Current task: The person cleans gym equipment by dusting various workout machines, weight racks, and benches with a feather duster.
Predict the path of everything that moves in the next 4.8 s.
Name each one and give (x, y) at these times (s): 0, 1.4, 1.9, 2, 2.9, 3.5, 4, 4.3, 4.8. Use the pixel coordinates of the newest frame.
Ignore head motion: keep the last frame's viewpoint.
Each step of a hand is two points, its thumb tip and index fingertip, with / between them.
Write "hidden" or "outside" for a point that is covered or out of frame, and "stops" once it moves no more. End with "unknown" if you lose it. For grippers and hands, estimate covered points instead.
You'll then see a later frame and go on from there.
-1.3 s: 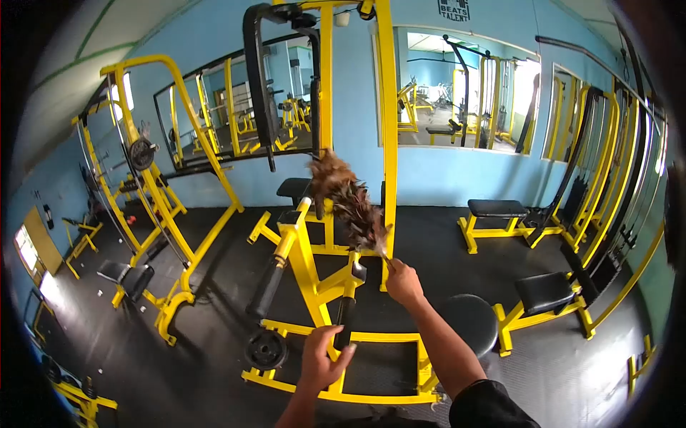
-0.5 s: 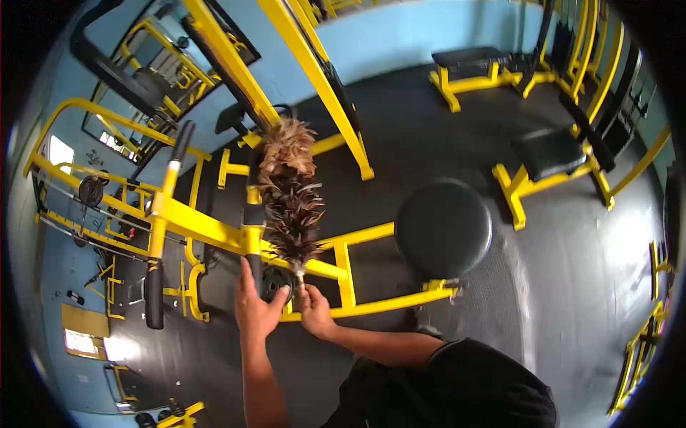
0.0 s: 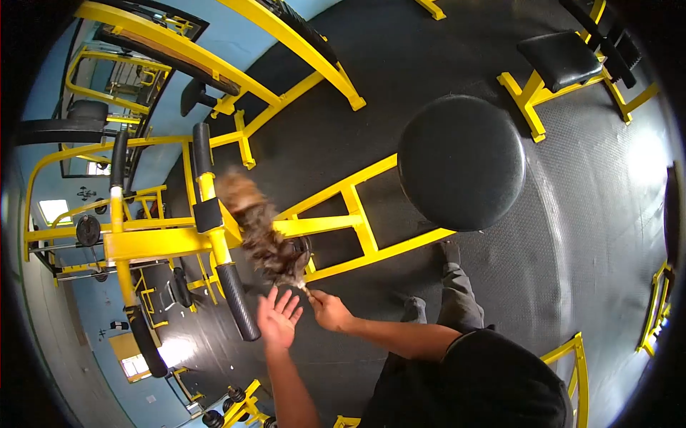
brown feather duster: (264, 235) (306, 243) (303, 262) (271, 272) (299, 290) (486, 257) (521, 241) (541, 231) (526, 203)
left hand: (262, 299)/(273, 287) (323, 278)/(307, 274) (291, 302)/(274, 295) (282, 314)/(268, 304) (303, 366)/(290, 351) (397, 343)/(381, 320) (503, 294)/(486, 275) (538, 210)/(537, 189) (528, 166)/(533, 141)
right hand: (315, 296)/(314, 291) (372, 249)/(371, 248) (372, 268)/(370, 264) (360, 286)/(355, 280) (385, 370)/(384, 364) (525, 316)/(524, 305) (543, 256)/(543, 255) (559, 260)/(557, 264) (539, 249)/(534, 248)

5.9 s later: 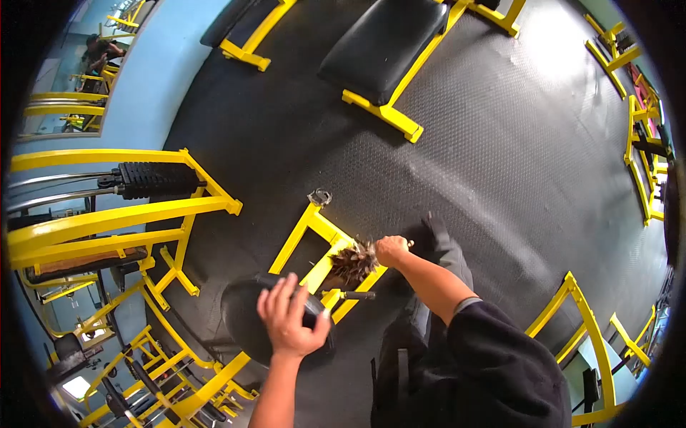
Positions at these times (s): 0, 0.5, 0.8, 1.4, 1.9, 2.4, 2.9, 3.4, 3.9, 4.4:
brown feather duster: (354, 261) (305, 238) (320, 221) (301, 189) (299, 195) (209, 131) (59, 209) hidden hidden hidden
left hand: (321, 310)/(304, 282) (248, 256)/(236, 242) (276, 259)/(261, 238) (284, 256)/(270, 240) (266, 254)/(246, 242) (248, 224)/(252, 231) (143, 201)/(151, 212) unknown
right hand: (383, 254)/(385, 252) (360, 222)/(364, 226) (346, 216)/(353, 216) (330, 204)/(336, 207) (349, 197)/(358, 195) (270, 115)/(277, 112) (76, 138)/(77, 141) unknown

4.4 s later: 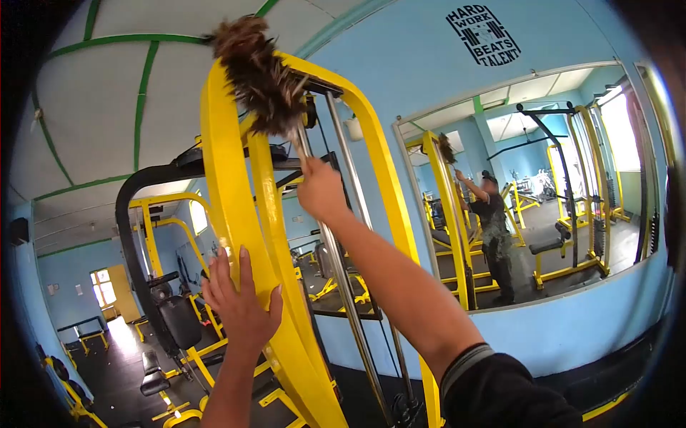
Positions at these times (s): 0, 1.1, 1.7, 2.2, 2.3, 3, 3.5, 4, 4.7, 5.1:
brown feather duster: (265, 86) (422, 226) (437, 346) (442, 348) (453, 382) (442, 388) (467, 412) outside outside (343, 376)
left hand: (271, 291)/(241, 253) (402, 278)/(398, 243) (427, 372)/(408, 352) (473, 374)/(458, 365) (468, 383)/(453, 377) (461, 421)/(450, 427) outside outside outside outside
right hand: (307, 175)/(306, 167) (397, 261)/(396, 260) (486, 358)/(479, 351) (449, 389)/(449, 391) (446, 407)/(446, 410) (467, 412)/(466, 414) (482, 422)/(482, 423) outside outside (414, 426)/outside

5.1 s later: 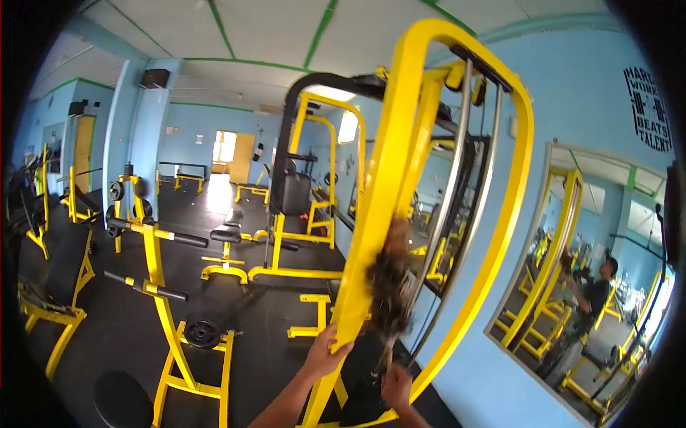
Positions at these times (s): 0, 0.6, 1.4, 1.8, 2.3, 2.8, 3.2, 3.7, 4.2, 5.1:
brown feather duster: (390, 287) (308, 388) outside outside hidden hidden hidden hidden hidden hidden
left hand: (348, 345)/(336, 324) (326, 387)/(310, 379) outside outside unknown
right hand: (396, 362)/(389, 366) (370, 419)/(369, 416) outside outside outside outside unknown

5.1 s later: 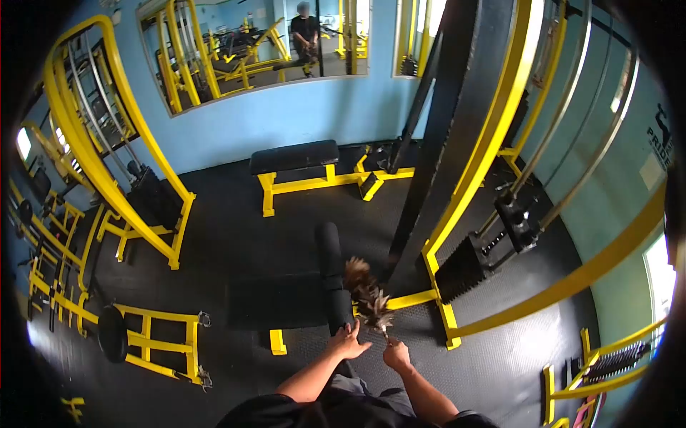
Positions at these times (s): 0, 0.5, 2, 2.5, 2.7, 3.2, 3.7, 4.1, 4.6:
brown feather duster: (369, 297) (379, 326) (437, 172) hidden hidden hidden hidden hidden hidden
left hand: (369, 345)/(355, 319) (372, 338)/(348, 315) (390, 244)/(361, 212) (476, 153)/(428, 70) (511, 74)/outside outside outside outside outside
right hand: (388, 350)/(387, 343) (408, 360)/(406, 362) (520, 296)/(520, 265) unknown

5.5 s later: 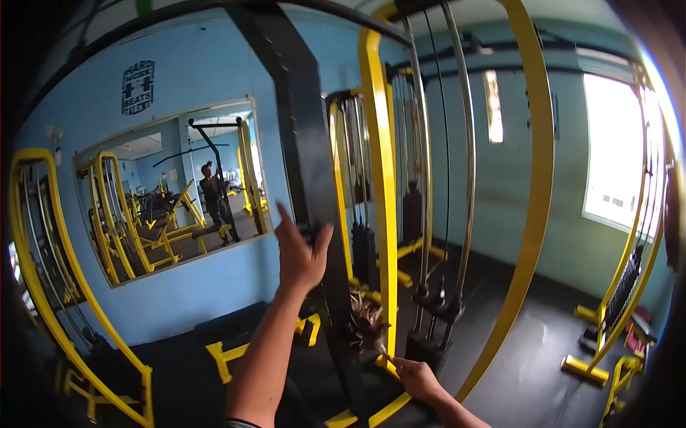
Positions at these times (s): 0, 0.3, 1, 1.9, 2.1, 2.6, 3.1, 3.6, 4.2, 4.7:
brown feather duster: (366, 321) (355, 290) (388, 406) outside outside outside outside hidden hidden hidden
left hand: (328, 231)/(277, 207) (352, 328)/(313, 307) (344, 376)/(332, 369) (333, 384)/(322, 372) (317, 384)/(306, 374) (368, 405)/(352, 404) outside unknown
right hand: (397, 364)/(393, 359) (391, 374)/(390, 361) outside outside outside outside outside unknown

